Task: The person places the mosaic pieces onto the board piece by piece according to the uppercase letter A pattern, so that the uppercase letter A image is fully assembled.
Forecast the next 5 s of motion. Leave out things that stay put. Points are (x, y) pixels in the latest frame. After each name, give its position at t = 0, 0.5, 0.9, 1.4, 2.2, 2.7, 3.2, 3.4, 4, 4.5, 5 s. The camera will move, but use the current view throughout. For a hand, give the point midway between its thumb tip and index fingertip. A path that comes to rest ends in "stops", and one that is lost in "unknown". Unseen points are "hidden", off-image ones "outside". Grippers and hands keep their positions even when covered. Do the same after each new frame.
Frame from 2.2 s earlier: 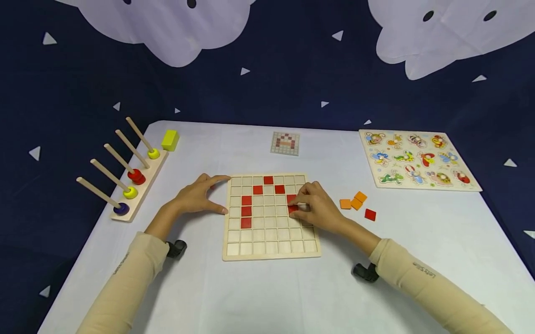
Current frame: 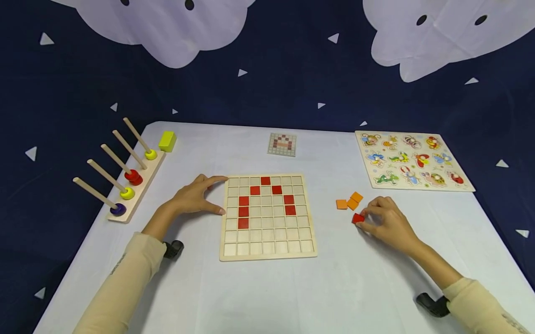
red square mosaic tile: (358, 219) (323, 220) (301, 221) (291, 221) stops
orange square mosaic tile: (342, 204) (342, 204) (342, 204) (342, 204) (342, 204) (341, 204) (335, 205) (327, 206) (297, 206) (265, 208) (258, 211)
right hand: (361, 223) (327, 223) (303, 224) (293, 223) (337, 206) (345, 206) (338, 206) (330, 208) (298, 208) (267, 210) (260, 212)

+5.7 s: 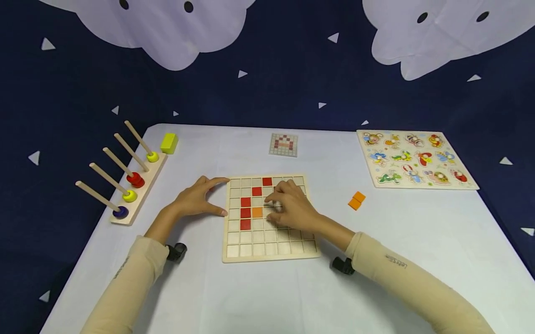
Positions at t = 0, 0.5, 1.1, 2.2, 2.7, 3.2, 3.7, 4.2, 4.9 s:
orange square mosaic tile: (354, 204) (354, 204) (354, 204) (301, 207) (273, 212) stops
orange square mosaic tile: (359, 197) (359, 197) (359, 197) (359, 197) (359, 197) (359, 197) (359, 197) (360, 196) (348, 199)
right hand: (267, 211) (326, 205) (357, 206) (304, 210) (277, 213) (270, 215) (301, 200) (357, 198) (350, 201)

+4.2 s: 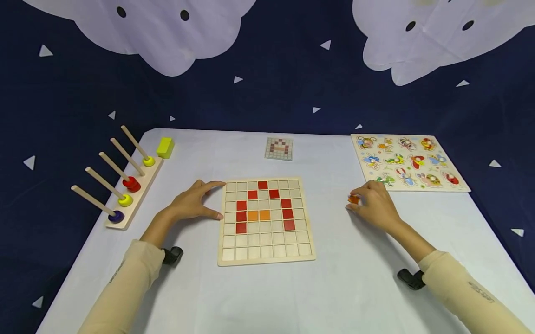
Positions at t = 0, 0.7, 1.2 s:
orange square mosaic tile: (354, 199) (342, 202) (293, 208)
right hand: (351, 201) (344, 203) (296, 210)

